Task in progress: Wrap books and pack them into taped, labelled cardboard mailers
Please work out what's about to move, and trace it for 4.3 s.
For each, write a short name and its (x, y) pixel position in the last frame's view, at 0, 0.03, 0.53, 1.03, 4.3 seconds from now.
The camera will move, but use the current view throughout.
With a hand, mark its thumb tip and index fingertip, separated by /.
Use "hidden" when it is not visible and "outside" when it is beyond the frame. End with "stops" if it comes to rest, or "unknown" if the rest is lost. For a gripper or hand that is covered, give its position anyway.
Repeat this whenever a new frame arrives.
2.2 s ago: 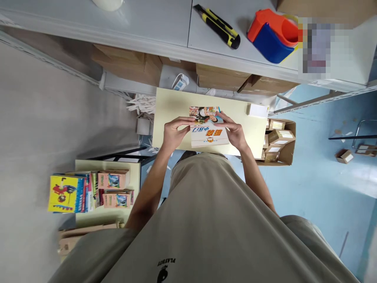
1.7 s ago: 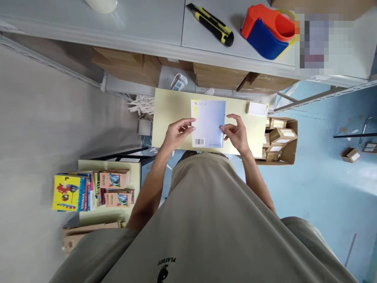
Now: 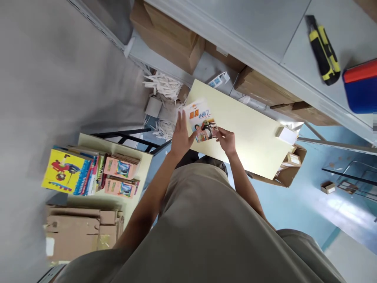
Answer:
small paperback book with illustrated cover: (200, 121) (200, 117) (202, 105) stops
left hand: (201, 129)/(192, 117) (198, 128)/(188, 115) (187, 121)/(187, 114) (172, 131)/(170, 128) (156, 117)/(155, 120)
right hand: (212, 130)/(211, 132) (211, 127)/(210, 129) (207, 118)/(208, 119) (191, 115)/(195, 118) (162, 98)/(165, 98)

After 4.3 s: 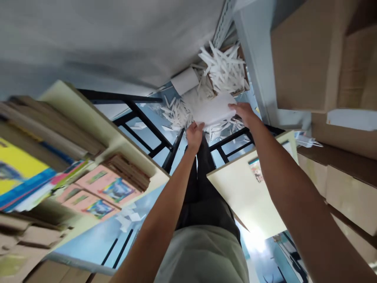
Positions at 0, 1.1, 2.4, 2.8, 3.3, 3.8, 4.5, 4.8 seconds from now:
small paperback book with illustrated cover: (259, 167) (259, 167) (259, 167) (259, 167) (270, 159) (275, 159) (270, 218) (266, 207)
white foam wrapping sheet: (213, 109) hidden (249, 187) (249, 189) (253, 195) (250, 192) (254, 193) (254, 193)
left hand: (202, 123)/(200, 127) outside (240, 188)/(245, 172) (239, 185)/(242, 173) (261, 160)/(259, 153) (280, 150)/(275, 144) (277, 215)/(264, 204) (267, 201)/(260, 193)

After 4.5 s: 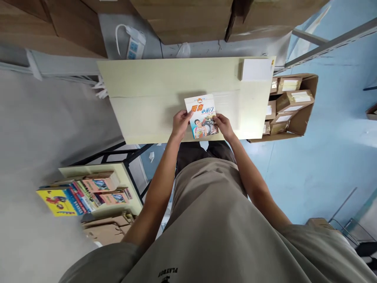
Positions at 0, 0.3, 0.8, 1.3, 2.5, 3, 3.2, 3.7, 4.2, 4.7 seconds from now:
small paperback book with illustrated cover: (202, 116) (204, 112) (204, 111) (204, 106) (201, 105) (183, 109) (178, 110) (177, 111) (176, 112) (178, 115)
white foam wrapping sheet: (177, 116) (177, 116) (176, 116) (170, 115) (162, 112) (152, 113) (150, 114) (151, 114) (155, 119) (155, 120)
left hand: (194, 108)/(190, 113) (197, 107)/(193, 108) (197, 106)/(194, 106) (197, 110)/(195, 117) (208, 126)/(208, 117) (185, 126)/(185, 129) (182, 127)/(184, 131) (175, 125)/(172, 124) (173, 126)/(172, 112) unknown
right hand: (214, 110)/(210, 118) (216, 112)/(215, 115) (233, 114)/(233, 119) (199, 120)/(198, 121) (203, 106)/(206, 100) (175, 98)/(180, 87) (167, 97)/(173, 91) (178, 110)/(173, 101) (182, 124)/(176, 114) outside

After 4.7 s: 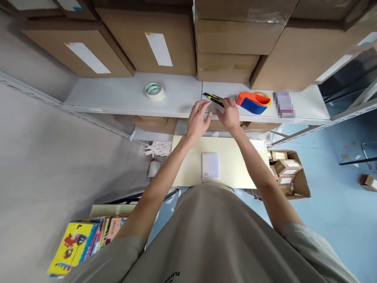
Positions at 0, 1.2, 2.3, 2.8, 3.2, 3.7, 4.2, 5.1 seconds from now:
yellow and black utility knife: (215, 100) hidden (205, 162) (205, 169) (204, 182) (207, 183) (222, 145) (219, 97)
left hand: (209, 114)/(212, 103) (200, 169)/(202, 159) (202, 166)/(202, 155) (202, 166)/(202, 156) (203, 167)/(202, 155) (198, 169)/(200, 157) (208, 149)/(205, 133) (203, 156)/(199, 147)

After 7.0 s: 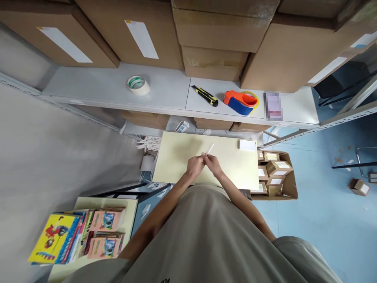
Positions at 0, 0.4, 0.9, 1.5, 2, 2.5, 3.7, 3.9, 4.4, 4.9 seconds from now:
small paperback book with illustrated cover: (209, 150) (208, 151) (208, 153) (204, 154) (184, 152) (174, 149) stops
white foam wrapping sheet: (209, 150) (208, 151) (209, 153) (204, 155) (185, 153) (174, 149) (174, 146) stops
left hand: (205, 159)/(207, 162) (203, 153)/(198, 144) (197, 152)/(197, 150) (206, 164)/(205, 155) (172, 159)/(175, 152) (168, 152)/(169, 149) (156, 187)/(158, 181) (144, 227)/(146, 219) outside outside
right hand: (201, 152)/(206, 162) (214, 148)/(214, 157) (225, 146)/(219, 153) (203, 154)/(204, 163) (196, 153)/(198, 150) (181, 154)/(181, 147) (178, 172)/(181, 162) (170, 198)/(171, 188) (121, 280)/(120, 271) outside

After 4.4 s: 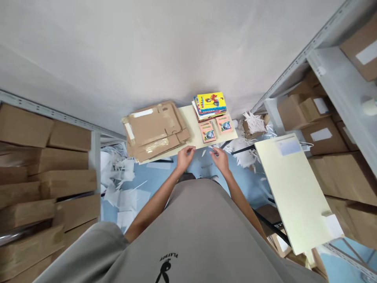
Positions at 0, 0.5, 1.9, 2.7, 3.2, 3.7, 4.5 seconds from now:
brown cardboard mailer box: (151, 126) (154, 126) (235, 149) (289, 184) (307, 189) (301, 189) (301, 187)
left hand: (195, 148)/(196, 149) (139, 141)/(137, 139) (213, 142)/(214, 139) (290, 166)/(286, 161) (305, 170)/(306, 167) (311, 170)/(303, 168) (309, 176)/(302, 170)
right hand: (211, 152)/(210, 148) (175, 132)/(177, 127) (251, 168)/(252, 169) (313, 212)/(308, 213) (327, 212)/(326, 210) unknown

